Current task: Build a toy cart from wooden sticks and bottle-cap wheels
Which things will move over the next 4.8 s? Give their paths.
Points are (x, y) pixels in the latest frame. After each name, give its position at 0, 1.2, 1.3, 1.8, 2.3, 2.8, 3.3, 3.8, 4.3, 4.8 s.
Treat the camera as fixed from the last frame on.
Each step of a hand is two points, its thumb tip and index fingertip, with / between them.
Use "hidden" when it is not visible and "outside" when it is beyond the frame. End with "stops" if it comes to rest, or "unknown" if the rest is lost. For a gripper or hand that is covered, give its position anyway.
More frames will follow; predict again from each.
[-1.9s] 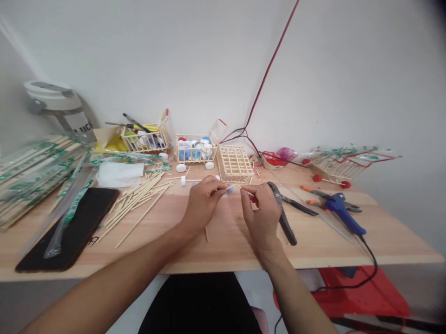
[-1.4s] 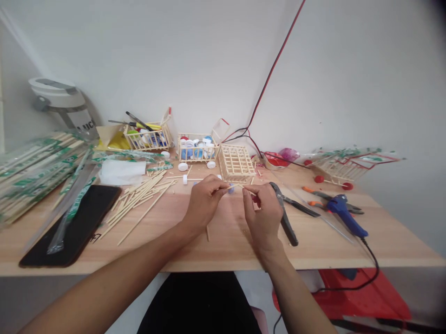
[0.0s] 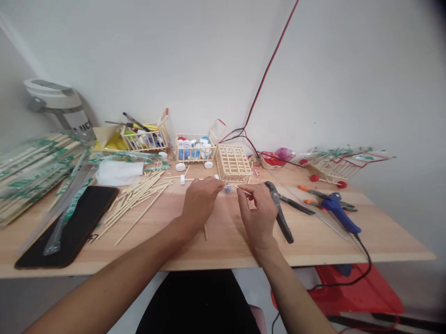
right hand: (241, 191)/(239, 191) (241, 191)/(236, 189) (240, 191)/(236, 190) (239, 192)/(233, 193) (239, 194)/(231, 196) (239, 196)/(232, 196) (239, 197)/(231, 199) (237, 198)/(230, 201) (237, 198)/(226, 202) (238, 197)/(228, 206)

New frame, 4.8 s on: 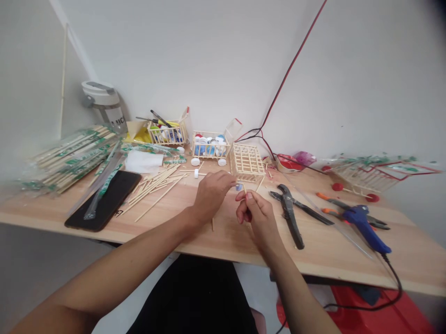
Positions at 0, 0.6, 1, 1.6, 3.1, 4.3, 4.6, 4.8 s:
left hand: (235, 181)/(236, 185) (235, 181)/(235, 185) (235, 181)/(234, 187) (236, 183)/(235, 186) (231, 186)/(235, 187) stops
right hand: (248, 192)/(238, 201) (249, 193)/(238, 201) (245, 193)/(238, 204) (242, 194)/(239, 197) (242, 196)/(242, 200) (238, 199)/(238, 201) (240, 198)/(240, 195) (261, 204)/(260, 197)

